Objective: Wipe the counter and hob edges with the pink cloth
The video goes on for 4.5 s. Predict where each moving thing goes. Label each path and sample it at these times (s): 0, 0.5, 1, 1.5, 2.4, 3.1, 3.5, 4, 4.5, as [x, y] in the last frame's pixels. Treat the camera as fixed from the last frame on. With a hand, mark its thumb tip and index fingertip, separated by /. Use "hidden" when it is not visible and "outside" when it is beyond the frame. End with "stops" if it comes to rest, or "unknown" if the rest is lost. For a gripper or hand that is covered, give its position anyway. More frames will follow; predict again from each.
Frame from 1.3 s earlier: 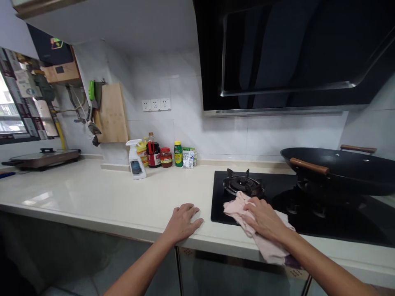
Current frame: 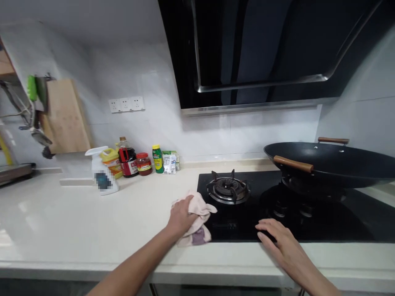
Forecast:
pink cloth with purple trim: [196, 218] [201, 178] [200, 182] [202, 214] [238, 240] [251, 228] [235, 238] [256, 237] [231, 248]
left hand: [196, 214]/[191, 198] [204, 172]/[197, 165] [204, 182]/[201, 177] [211, 218]/[209, 207] [177, 238]/[178, 233] [178, 235]/[175, 222] [178, 235]/[175, 223] [173, 232]/[172, 225] [172, 231]/[172, 225]

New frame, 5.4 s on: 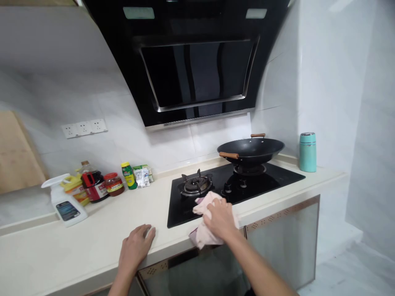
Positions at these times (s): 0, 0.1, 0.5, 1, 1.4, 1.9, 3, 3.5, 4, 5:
pink cloth with purple trim: [212, 220] [197, 225] [201, 222] [224, 213] [219, 218] [209, 221] [230, 217] [253, 207] [247, 208] [238, 206]
right hand: [204, 216]/[207, 210] [191, 223]/[194, 216] [199, 216]/[201, 211] [217, 209]/[220, 205] [215, 211]/[217, 208] [204, 219]/[207, 215] [226, 211]/[227, 209] [245, 201]/[247, 199] [241, 197]/[243, 196] [230, 198]/[234, 195]

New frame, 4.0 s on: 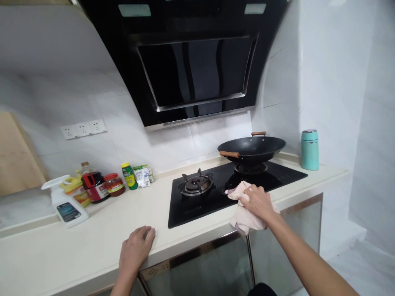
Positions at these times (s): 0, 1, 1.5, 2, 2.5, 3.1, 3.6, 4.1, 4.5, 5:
pink cloth with purple trim: [249, 207] [239, 205] [227, 213] [218, 218] [195, 233] [231, 218] [208, 232] [235, 219] [198, 239] [210, 230]
left hand: [151, 231]/[151, 230] [152, 230]/[152, 229] [151, 231]/[152, 230] [152, 231]/[153, 230] [151, 235]/[151, 234] [153, 254]/[155, 242] [154, 260]/[156, 246] stops
right hand: [243, 197]/[245, 195] [231, 198]/[235, 195] [221, 205]/[222, 202] [209, 211]/[212, 208] [187, 232]/[191, 228] [225, 215]/[226, 213] [207, 242]/[202, 230] [235, 229]/[229, 219] [201, 248]/[191, 239] [217, 210]/[217, 205]

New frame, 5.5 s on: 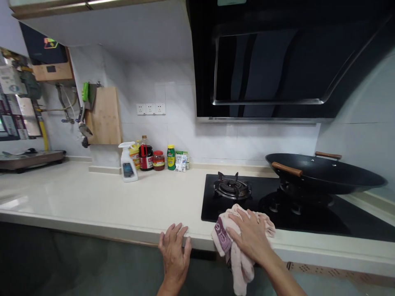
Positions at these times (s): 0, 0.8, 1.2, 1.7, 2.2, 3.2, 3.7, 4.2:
pink cloth with purple trim: [241, 240] [242, 240] [280, 246] [224, 239] [272, 248] [228, 243] [231, 243] [255, 259]
left hand: [185, 239]/[187, 229] [183, 239]/[186, 228] [184, 238]/[187, 229] [183, 238]/[186, 228] [184, 237]/[186, 228] [229, 253]/[232, 221] [252, 256]/[248, 234] [277, 257]/[275, 235]
right hand: [231, 228]/[230, 216] [238, 226]/[233, 219] [274, 227]/[271, 221] [217, 233]/[214, 225] [264, 237]/[263, 229] [266, 229]/[260, 220] [264, 219]/[259, 220] [272, 214]/[265, 222]

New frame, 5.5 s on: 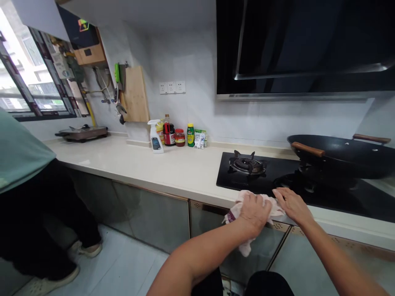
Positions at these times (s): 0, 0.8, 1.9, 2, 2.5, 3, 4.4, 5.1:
pink cloth with purple trim: [252, 215] [185, 200] [240, 211] [235, 213] [183, 201] [205, 203] [194, 205] [249, 215]
left hand: [264, 212]/[265, 202] [186, 199]/[191, 185] [246, 212]/[251, 198] [238, 210]/[244, 198] [185, 196]/[190, 183] [212, 204]/[212, 187] [191, 192]/[191, 181] [259, 217]/[256, 197]

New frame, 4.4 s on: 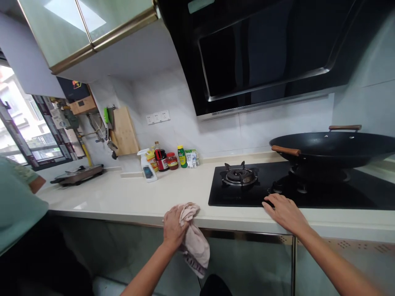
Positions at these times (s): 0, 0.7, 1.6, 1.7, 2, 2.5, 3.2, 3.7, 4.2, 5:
pink cloth with purple trim: [190, 234] [247, 235] [219, 234] [238, 234] [249, 234] [241, 234] [238, 231] [348, 232] [251, 235] [337, 234]
left hand: [185, 219]/[184, 207] [258, 235]/[250, 212] [231, 221]/[222, 208] [256, 232]/[243, 210] [272, 238]/[254, 211] [236, 222]/[236, 199] [207, 200]/[209, 201] [211, 200]/[211, 200] stops
right hand: [265, 204]/[264, 200] [267, 204]/[265, 201] [265, 205]/[265, 201] [265, 205]/[265, 202] [277, 200]/[272, 196] [254, 239]/[249, 216] [231, 223]/[223, 210] [344, 235]/[330, 213] [244, 226]/[236, 211] [345, 238]/[314, 214]

